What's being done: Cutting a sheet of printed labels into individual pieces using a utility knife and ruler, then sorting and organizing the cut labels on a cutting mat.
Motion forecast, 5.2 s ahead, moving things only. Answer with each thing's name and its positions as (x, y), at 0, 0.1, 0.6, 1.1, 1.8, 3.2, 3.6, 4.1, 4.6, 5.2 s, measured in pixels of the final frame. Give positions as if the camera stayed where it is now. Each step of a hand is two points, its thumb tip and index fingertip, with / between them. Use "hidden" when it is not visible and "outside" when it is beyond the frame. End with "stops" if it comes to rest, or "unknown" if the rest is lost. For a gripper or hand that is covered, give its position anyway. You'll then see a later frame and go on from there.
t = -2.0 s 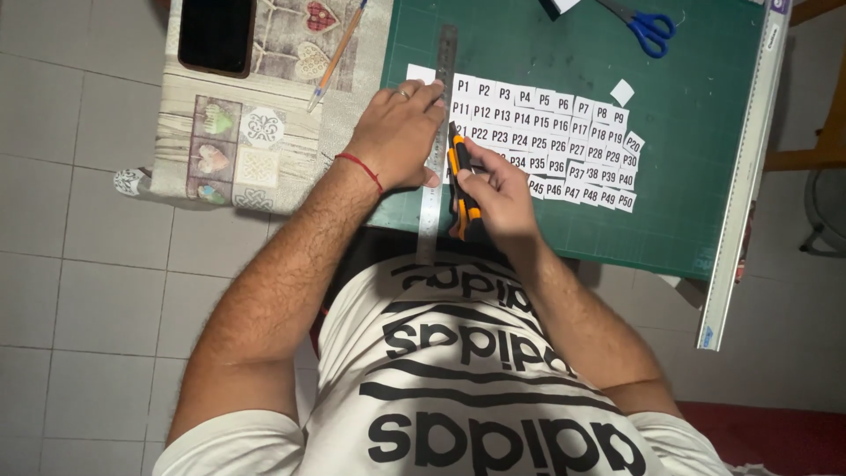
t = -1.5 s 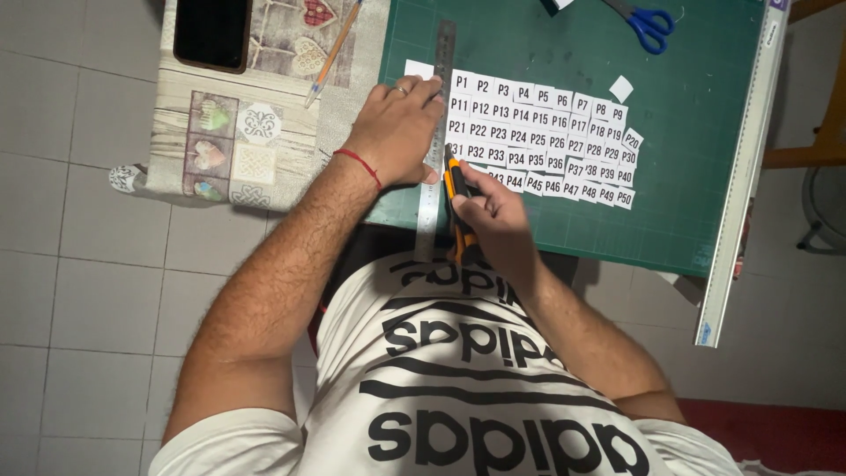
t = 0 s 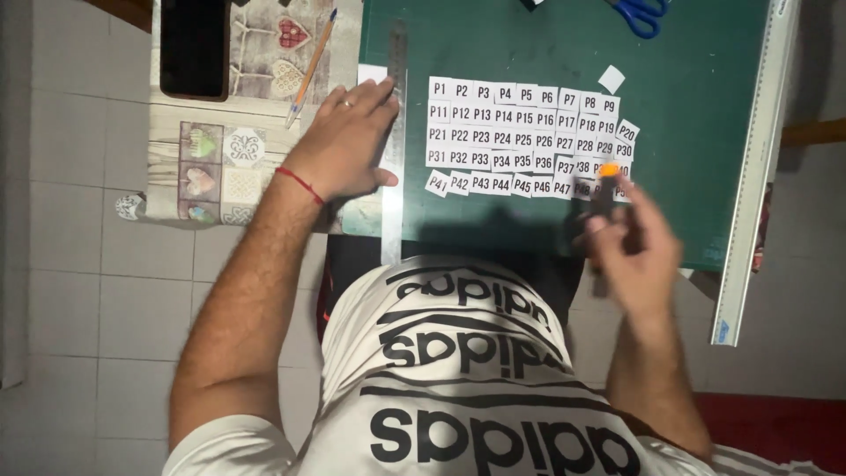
black and orange utility knife: (603, 205) (662, 176) (713, 101) (765, 119) stops
steel ruler: (395, 143) (397, 128) (414, 49) (476, 3) stops
flat white paper strip: (371, 75) (376, 60) outside (388, 13) stops
label stack with P1 on top: (439, 89) (439, 89) (439, 89) (439, 89) (439, 89) hidden (519, 89) (534, 80) (521, 85) (535, 78)
paper label P2: (461, 91) (461, 91) (461, 91) (461, 91) (461, 91) hidden (466, 90) (485, 77) (529, 82) hidden
paper label P10: (612, 79) (612, 79) (612, 79) (624, 75) (649, 63) (807, 27) stops
left hand: (393, 184)/(399, 100) (393, 170)/(402, 84) (387, 80)/(421, 3) (565, 86)/(537, 125) (786, 340)/(705, 375) (518, 74)/(521, 72) (463, 83)/(463, 68) (476, 76)/(479, 69) (536, 81)/(538, 70) (483, 93)/(486, 82)
right hand: (598, 222)/(622, 178) (644, 194)/(682, 158) (679, 112)/(712, 77) (625, 81)/(617, 63) (660, 71)/(645, 41) (550, 96)/(551, 47) (549, 87)/(547, 59) (561, 82)/(565, 57) (549, 86)/(555, 45) (570, 78)/(569, 59)

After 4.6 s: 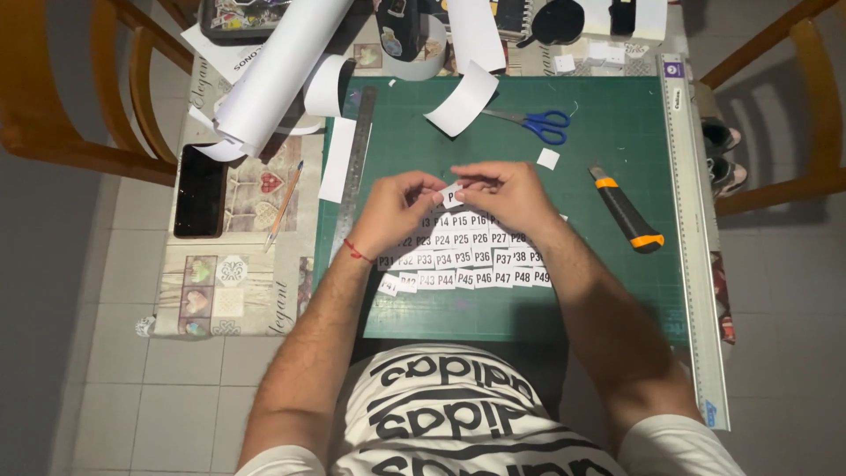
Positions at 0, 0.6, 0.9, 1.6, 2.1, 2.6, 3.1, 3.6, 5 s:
label stack with P1 on top: (452, 196) (465, 188) (464, 192) (455, 194) (465, 184) (464, 191) (464, 191) (488, 175) (486, 182)
paper label P3: (420, 205) (421, 205) (424, 199) (441, 195) hidden hidden hidden hidden hidden
left hand: (441, 198)/(444, 189) (416, 207)/(418, 198) (416, 200)/(417, 196) (432, 194)/(442, 178) (429, 201)/(435, 185) (439, 196)/(439, 191) (459, 193)/(465, 185) (451, 204)/(452, 196) (468, 202)/(470, 199)
right hand: (456, 199)/(455, 169) (474, 191)/(470, 177) (471, 192)/(468, 180) (459, 197)/(456, 179) (471, 185)/(466, 173) (471, 190)/(466, 179) (470, 191)/(465, 176) (497, 175)/(493, 163) (497, 185)/(491, 172)

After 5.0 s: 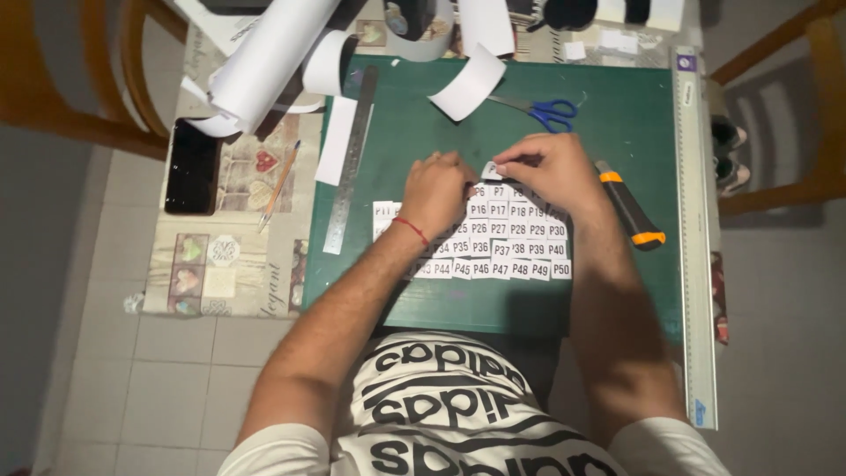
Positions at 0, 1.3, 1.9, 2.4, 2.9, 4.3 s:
label stack with P1 on top: (492, 171) (503, 176) (526, 169) (520, 169) (551, 152) (563, 151)
paper label P7: (498, 192) (498, 192) (504, 175) hidden hidden hidden
left hand: (472, 191)/(474, 188) (486, 166)/(495, 142) (491, 174)/(495, 173) (510, 170)/(513, 136) (513, 192)/(513, 184) (539, 191)/(521, 186)
right hand: (503, 174)/(498, 161) (513, 175)/(507, 163) (534, 173)/(531, 159) (527, 170)/(525, 157) (556, 149)/(559, 140) (567, 153)/(572, 140)

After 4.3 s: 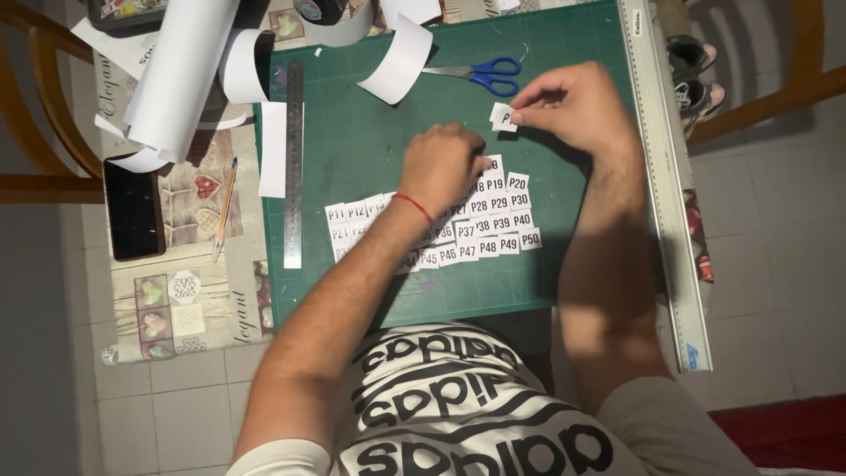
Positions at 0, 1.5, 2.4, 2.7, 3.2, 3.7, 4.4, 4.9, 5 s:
label stack with P1 on top: (506, 118) (519, 100) (503, 105) (465, 124) (443, 144) (444, 159) (446, 164) stops
paper label P10: (497, 112) (502, 117) (474, 102) hidden hidden hidden hidden hidden hidden
left hand: (492, 163)/(473, 162) (482, 112)/(498, 81) (461, 102)/(467, 77) (455, 127)/(453, 112) (429, 146)/(422, 111) (447, 173)/(436, 132) (446, 177)/(447, 142) (436, 174)/(447, 145) (435, 176)/(446, 146)
right hand: (510, 119)/(513, 105) (525, 98)/(522, 90) (505, 105)/(503, 92) (470, 126)/(469, 108) (446, 154)/(445, 134) (439, 161)/(451, 154) (443, 158)/(449, 151) (441, 170)/(451, 153) (441, 171)/(452, 154)

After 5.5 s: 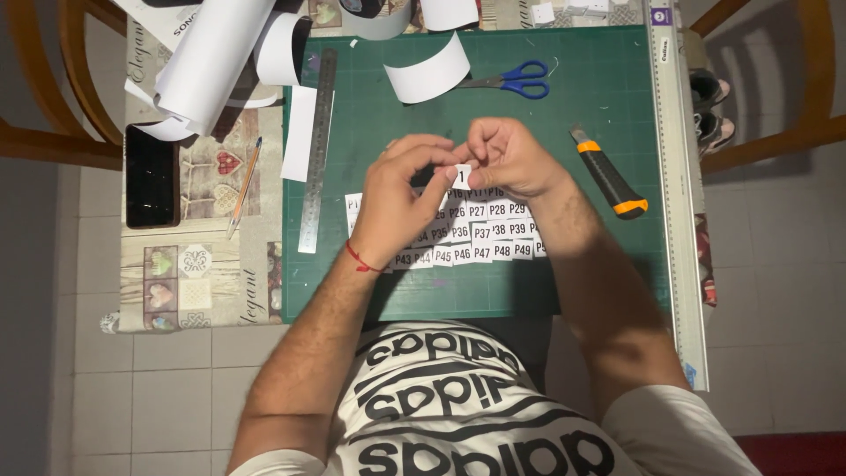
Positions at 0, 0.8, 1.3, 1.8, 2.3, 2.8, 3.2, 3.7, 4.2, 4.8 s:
label stack with P1 on top: (460, 176) (425, 183) (423, 186) (413, 199) (407, 198) (405, 206) (454, 145) (517, 115) (514, 135) (476, 160)
paper label P11: (353, 204) (354, 204) (355, 204) (370, 196) (390, 199) hidden hidden hidden hidden hidden
left hand: (454, 168)/(459, 160) (380, 173)/(378, 158) (352, 210)/(348, 197) (357, 197)/(364, 187) (381, 203)/(380, 181) (390, 200)/(390, 170) (372, 210)/(372, 185) (341, 216)/(353, 194) (375, 208)/(375, 188) (374, 189)/(378, 171)
right hand: (458, 191)/(480, 159) (432, 182)/(428, 175) (429, 185)/(424, 177) (420, 203)/(416, 194) (412, 207)/(409, 194) (408, 209)/(407, 196) (457, 144)/(460, 129) (518, 120)/(524, 102) (517, 137)/(518, 124) (479, 161)/(478, 147)

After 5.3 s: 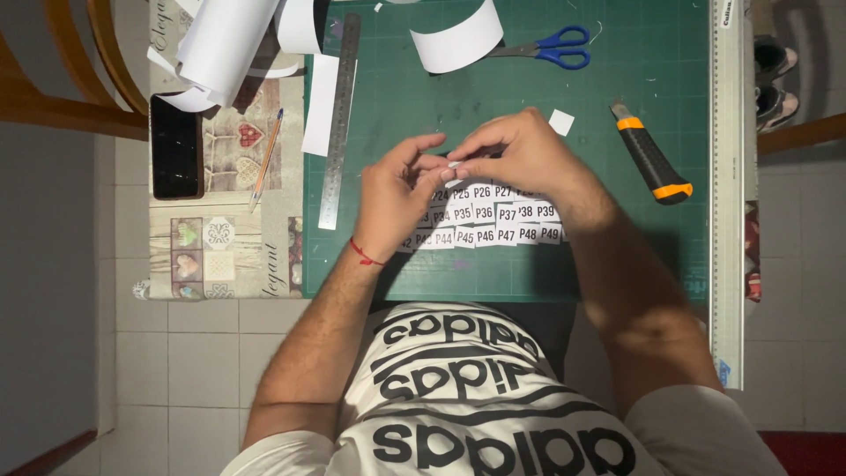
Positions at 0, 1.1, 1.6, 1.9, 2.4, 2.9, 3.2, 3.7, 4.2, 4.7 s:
label stack with P1 on top: (453, 171) (453, 169) (463, 154) (472, 154) (466, 163) (492, 146) (491, 148) (478, 151) (480, 145) (505, 129)
paper label P15: (458, 173) (458, 173) (458, 173) (458, 173) (459, 173) (460, 173) (458, 161) (463, 152) hidden hidden
left hand: (450, 170)/(443, 134) (428, 172)/(432, 143) (431, 173)/(428, 161) (426, 175)/(427, 170) (448, 169)/(453, 139) (452, 173)/(452, 165) (445, 166)/(447, 167) (463, 153)/(463, 123) (465, 142)/(468, 111) (474, 172)/(473, 167)
right hand: (451, 179)/(449, 156) (455, 172)/(451, 154) (468, 159)/(465, 144) (477, 156)/(472, 143) (468, 164)/(466, 149) (492, 148)/(489, 135) (492, 148)/(487, 135) (483, 153)/(479, 137) (487, 148)/(483, 134) (511, 135)/(510, 116)

